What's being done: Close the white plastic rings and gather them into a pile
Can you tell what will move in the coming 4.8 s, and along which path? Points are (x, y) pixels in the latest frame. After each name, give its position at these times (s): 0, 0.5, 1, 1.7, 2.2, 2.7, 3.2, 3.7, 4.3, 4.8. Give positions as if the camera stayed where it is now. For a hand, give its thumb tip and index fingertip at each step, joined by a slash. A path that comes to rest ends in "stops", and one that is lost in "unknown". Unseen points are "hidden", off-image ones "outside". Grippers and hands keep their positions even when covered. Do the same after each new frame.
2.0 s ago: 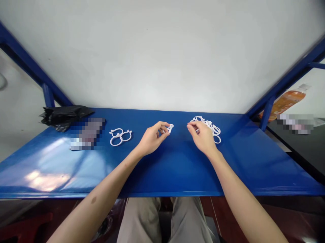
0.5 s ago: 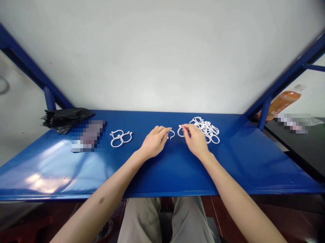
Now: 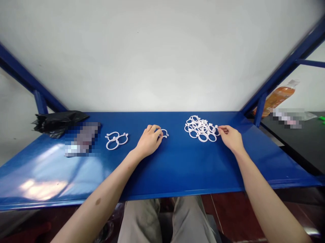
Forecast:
white plastic ring: (163, 134) (163, 134) (163, 133) (163, 133) (165, 139) (166, 140) (164, 134) (169, 136) (170, 138) (167, 134)
left hand: (161, 136)/(162, 136) (162, 138)/(163, 137) (162, 136)/(162, 138) (161, 134)/(163, 134) (162, 134)/(165, 135) (164, 135)/(166, 136) (159, 132)/(162, 129) (164, 136)/(168, 132) (164, 139)/(170, 134) (162, 132)/(164, 129)
right hand: (220, 129)/(218, 129) (220, 129)/(218, 128) (220, 132)/(219, 130) (215, 123)/(213, 122) (217, 123)/(216, 122) (216, 123)/(215, 122) (181, 129)/(180, 127) (171, 135)/(171, 136) (173, 137)/(172, 139) (171, 134)/(170, 132)

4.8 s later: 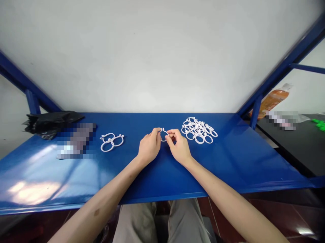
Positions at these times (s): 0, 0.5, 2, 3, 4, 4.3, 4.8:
white plastic ring: (118, 141) (118, 141) (147, 135) (161, 138) hidden hidden hidden
white plastic ring: (109, 138) (109, 138) (109, 138) (109, 138) (124, 131) (132, 131) (148, 130)
white plastic ring: (107, 146) (107, 146) (107, 146) (107, 146) (118, 139) (132, 143) (157, 149)
left hand: (158, 134)/(161, 131) (161, 138)/(164, 135) (149, 134)/(145, 133) (162, 136)/(166, 133) (142, 131)/(142, 128) (142, 132)/(139, 127) (147, 127)/(151, 126)
right hand: (167, 136)/(167, 133) (168, 139)/(167, 141) (212, 117)/(209, 117) (166, 137)/(162, 137) (201, 117)/(198, 114) (203, 112)/(201, 109) (158, 138)/(157, 128)

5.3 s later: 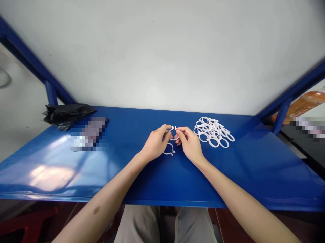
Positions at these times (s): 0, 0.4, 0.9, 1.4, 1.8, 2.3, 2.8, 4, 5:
white plastic ring: (174, 134) (171, 136) (212, 127) hidden hidden hidden hidden hidden hidden
white plastic ring: (168, 149) (168, 149) (168, 149) (173, 149) (170, 137) (175, 137) (175, 141) hidden hidden
left hand: (169, 133)/(172, 130) (167, 134)/(172, 131) (163, 141)/(176, 137) (171, 142)/(171, 144) (165, 135)/(167, 131) (170, 136)/(172, 131) (170, 139)/(174, 134) (168, 138)/(169, 133) (168, 138)/(169, 133)
right hand: (177, 130)/(175, 131) (175, 135)/(173, 137) (210, 123)/(207, 122) (215, 121)/(213, 122) (187, 130)/(186, 130) (179, 135)/(176, 136) (178, 138)/(175, 140) (187, 133)/(185, 130) (180, 141)/(176, 137)

